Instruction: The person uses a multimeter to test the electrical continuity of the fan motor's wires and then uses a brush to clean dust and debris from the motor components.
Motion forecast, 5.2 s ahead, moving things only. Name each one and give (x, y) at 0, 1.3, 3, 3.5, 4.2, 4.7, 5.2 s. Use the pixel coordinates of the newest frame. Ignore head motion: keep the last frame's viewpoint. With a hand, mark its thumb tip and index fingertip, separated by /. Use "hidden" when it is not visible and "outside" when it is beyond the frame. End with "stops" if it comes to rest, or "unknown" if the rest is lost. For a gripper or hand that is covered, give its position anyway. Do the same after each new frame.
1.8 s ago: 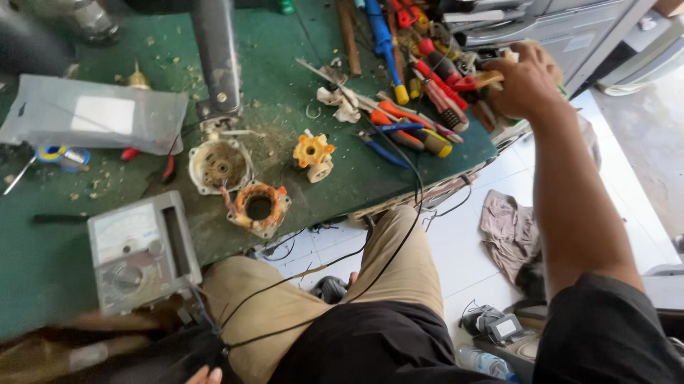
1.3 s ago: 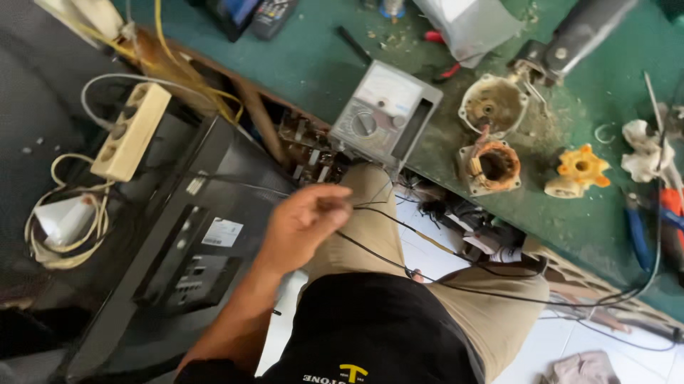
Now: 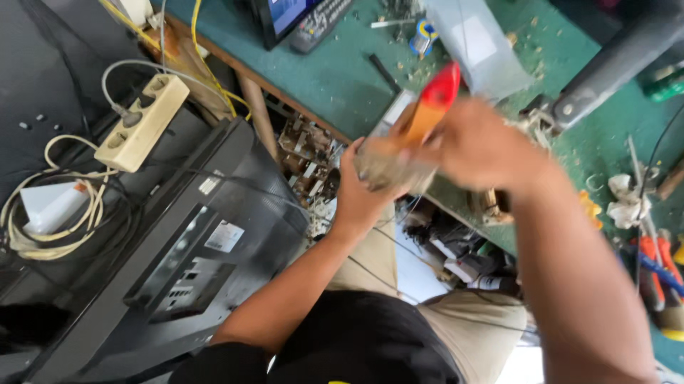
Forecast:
paintbrush with red-tipped wooden handle: (411, 137) (451, 92) hidden outside hidden hidden hidden
gray analog multimeter: (398, 123) (405, 144) (451, 149) stops
left hand: (407, 193)/(367, 147) (406, 177)/(369, 155) (402, 249)/(395, 214) (374, 246)/(382, 244) (456, 199)/(462, 205) (441, 192)/(431, 206) (355, 212)/(362, 204)
right hand: (400, 152)/(400, 146) (417, 111)/(418, 109) unknown

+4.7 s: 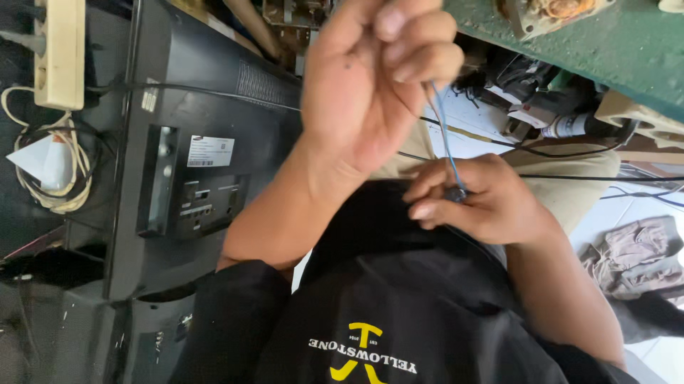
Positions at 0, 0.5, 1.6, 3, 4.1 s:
red test probe: hidden hidden (595, 182) (499, 176) (445, 150)
black test probe: hidden hidden (292, 137) (457, 159) hidden
left hand: (382, 2)/(367, 39) (316, 86)/(328, 71) (303, 147)/(299, 130) (483, 176)/(485, 162) (424, 150)/(428, 147)
right hand: (420, 226)/(413, 196) (595, 224)/(578, 216) (609, 220)/(592, 194) (490, 188)/(497, 178) outside

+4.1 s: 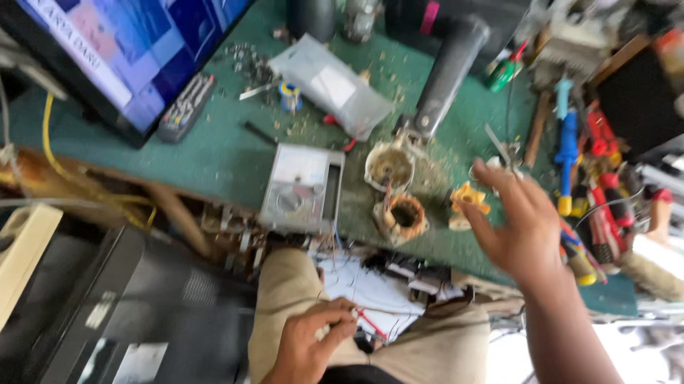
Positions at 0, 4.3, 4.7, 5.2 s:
red test probe: (370, 323) (343, 294) (356, 319) (365, 331)
black test probe: hidden (333, 304) (347, 329) (357, 345)
left hand: (355, 326)/(357, 323) (331, 307)/(331, 303) (347, 334)/(348, 328) (358, 337)/(360, 331)

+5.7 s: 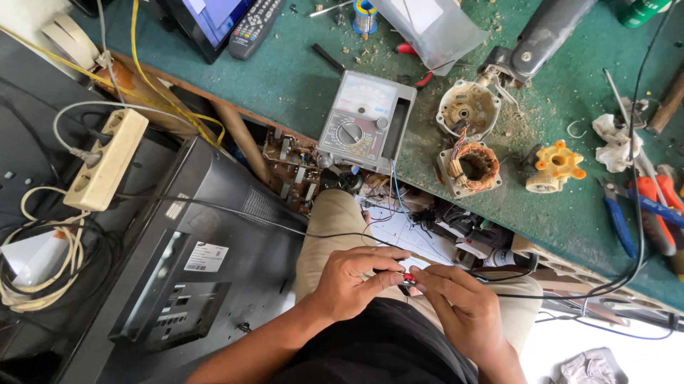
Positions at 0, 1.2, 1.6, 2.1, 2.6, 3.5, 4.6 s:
gray analog multimeter: (368, 122) (368, 122) (368, 122) (368, 122) (368, 122) (368, 122) outside
red test probe: (409, 277) (407, 267) (393, 260) (379, 231) (375, 220) (370, 222) (361, 220)
black test probe: (403, 287) (400, 269) (384, 262) (367, 235) (367, 212) (360, 224) (333, 204)
left hand: (404, 282)/(405, 275) (403, 266)/(401, 257) (377, 257)/(383, 252) (361, 233)/(363, 228) (358, 220)/(363, 218) (353, 220)/(357, 218) (336, 221)/(339, 215)
right hand: (424, 294)/(414, 280) (415, 276)/(411, 261) (395, 279)/(393, 252) (394, 147)/(394, 138) (385, 125)/(387, 120) (379, 180)/(396, 121) (346, 30)/outside

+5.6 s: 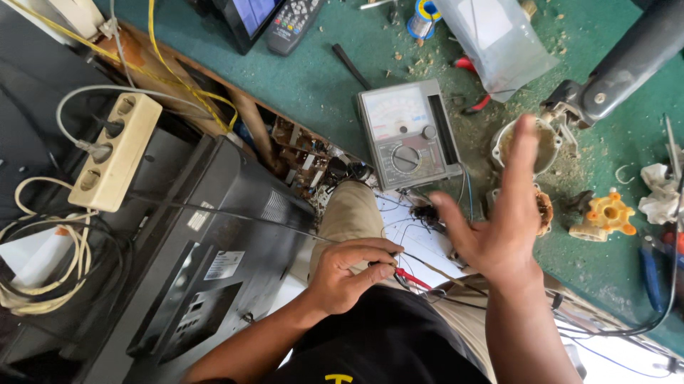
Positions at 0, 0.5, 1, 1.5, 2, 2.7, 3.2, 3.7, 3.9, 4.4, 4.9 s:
red test probe: (410, 278) (407, 275) (407, 268) (403, 260) (403, 257) (404, 263) (403, 256) (397, 262) (399, 264) (398, 258) (403, 259)
black test probe: (399, 281) (396, 277) (393, 271) (389, 261) (389, 259) (391, 265) (392, 259) (383, 265) (386, 267) (386, 260) (391, 261)
left hand: (394, 274)/(397, 268) (390, 268)/(394, 264) (391, 263)/(389, 256) (389, 256)/(386, 248) (387, 255)/(384, 249) (388, 260)/(386, 251) (388, 254)/(387, 246) (382, 258)/(379, 249) (383, 262)/(381, 252) (383, 257)/(382, 247) (388, 255)/(387, 246)
right hand: (439, 198)/(522, 146) (392, 195)/(437, 114) (402, 191)/(426, 162) (394, 163)/(413, 159) (396, 147)/(416, 167) (398, 164)/(411, 154) (410, 159)/(403, 154) (457, 148)/(459, 144) (406, 160)/(420, 155) (400, 156)/(417, 161) (438, 156)/(446, 146)

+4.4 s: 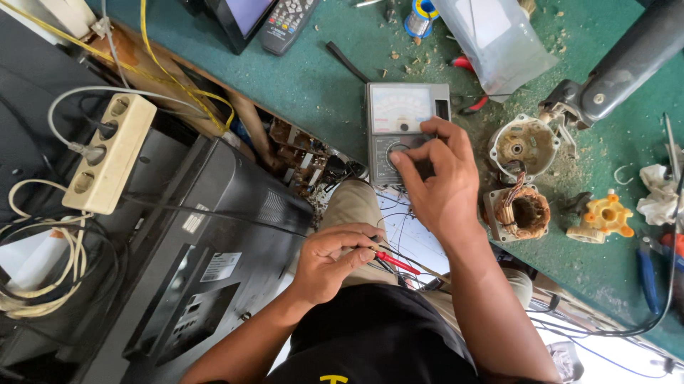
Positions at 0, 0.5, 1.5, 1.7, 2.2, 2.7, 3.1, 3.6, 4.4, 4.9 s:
red test probe: (397, 262) (402, 263) (403, 263) (404, 263) (404, 264) (403, 264) (403, 265) (405, 269) (473, 323) (446, 311)
black test probe: (385, 265) (389, 265) (392, 266) (392, 266) (392, 267) (391, 267) (391, 268) (392, 271) (446, 339) (438, 340)
left hand: (381, 261)/(381, 251) (386, 260)/(386, 250) (387, 259)/(385, 252) (387, 259)/(386, 252) (389, 260)/(388, 252) (388, 261)/(387, 252) (388, 262)/(387, 254) (388, 265)/(388, 258) (448, 341)/(449, 330) (439, 336)/(440, 327)
right hand: (398, 159)/(416, 164) (437, 159)/(445, 149) (428, 144)/(428, 137) (429, 145)/(428, 137) (427, 144)/(431, 140) (427, 144)/(428, 139) (427, 144)/(428, 138) (414, 236)/(422, 211) (472, 334)/(482, 319) (451, 328)/(451, 321)

